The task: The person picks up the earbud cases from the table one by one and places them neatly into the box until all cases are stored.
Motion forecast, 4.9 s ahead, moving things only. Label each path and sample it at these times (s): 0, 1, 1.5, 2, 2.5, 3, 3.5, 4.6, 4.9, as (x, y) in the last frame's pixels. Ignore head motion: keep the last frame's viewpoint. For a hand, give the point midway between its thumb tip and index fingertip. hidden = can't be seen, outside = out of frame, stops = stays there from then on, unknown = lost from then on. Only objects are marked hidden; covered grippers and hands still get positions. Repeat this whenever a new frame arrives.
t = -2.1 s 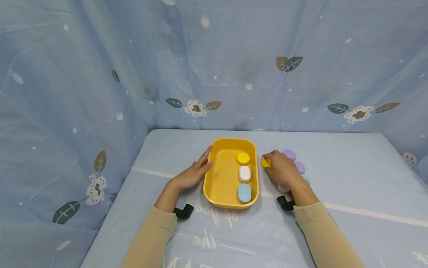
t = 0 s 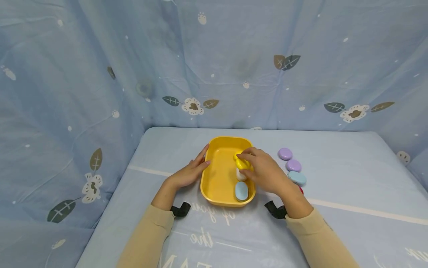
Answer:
round yellow earbud case: (242, 164) (228, 180) (226, 185) (226, 190) stops
right hand: (237, 165) (222, 182) (220, 187) (221, 191) (221, 193) (222, 194) (221, 192) (230, 176) (236, 172)

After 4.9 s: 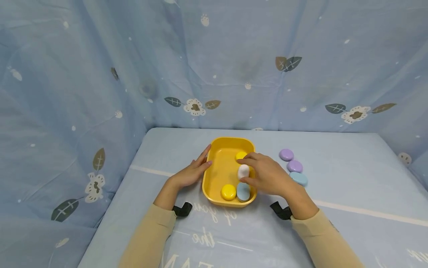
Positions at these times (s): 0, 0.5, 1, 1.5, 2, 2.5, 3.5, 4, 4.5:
pale pink earbud case: (283, 180) (283, 180) (283, 180) (283, 180) (282, 182) (281, 182) (269, 173) (255, 172) (241, 175)
right hand: (237, 172) (251, 169) (265, 173) (272, 180) (275, 183) (275, 183) (261, 174) (248, 173) (234, 177)

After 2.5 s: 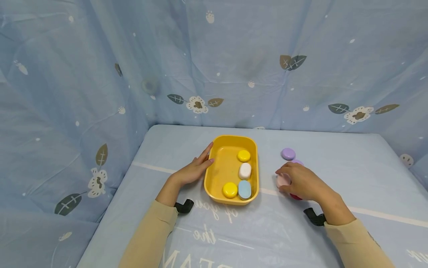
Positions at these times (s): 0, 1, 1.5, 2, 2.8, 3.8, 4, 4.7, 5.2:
pale pink earbud case: (284, 181) (271, 172) (258, 171) (244, 173) (227, 179) (218, 183) (218, 184) (216, 187) (216, 187)
right hand: (276, 182) (264, 173) (250, 172) (236, 175) (220, 179) (211, 184) stops

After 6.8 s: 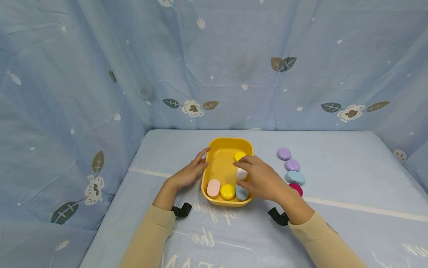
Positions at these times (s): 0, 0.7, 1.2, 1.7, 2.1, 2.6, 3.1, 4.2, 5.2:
light blue oblong earbud case: (295, 178) hidden hidden (293, 176) (294, 177) (294, 176) (290, 173) (267, 163) (241, 164)
right hand: (234, 175) (256, 170) (273, 172) (285, 176) (288, 176) (288, 176) (285, 173) (261, 164) (235, 164)

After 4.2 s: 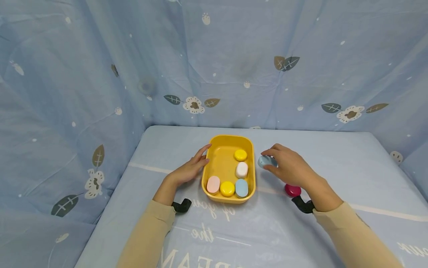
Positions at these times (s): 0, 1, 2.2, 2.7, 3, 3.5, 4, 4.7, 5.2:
light blue oblong earbud case: (267, 162) (242, 162) (229, 170) (227, 172) stops
right hand: (262, 163) (236, 161) (221, 170) (220, 173) (220, 173) (220, 174) (221, 172) (232, 170) (243, 169)

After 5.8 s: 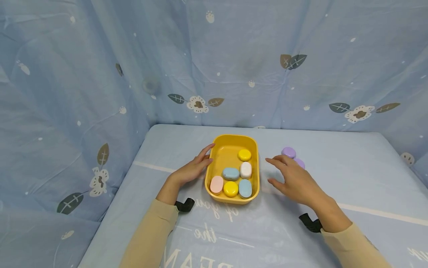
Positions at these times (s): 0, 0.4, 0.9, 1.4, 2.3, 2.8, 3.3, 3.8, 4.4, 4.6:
round crimson earbud case: (298, 190) (298, 190) (298, 190) (297, 190) (295, 188) (285, 181) (274, 172) (263, 164) (247, 159) (244, 158)
right hand: (266, 171) (278, 175) (286, 186) (291, 191) (289, 190) (281, 183) (270, 174) (258, 165) (244, 160) (241, 159)

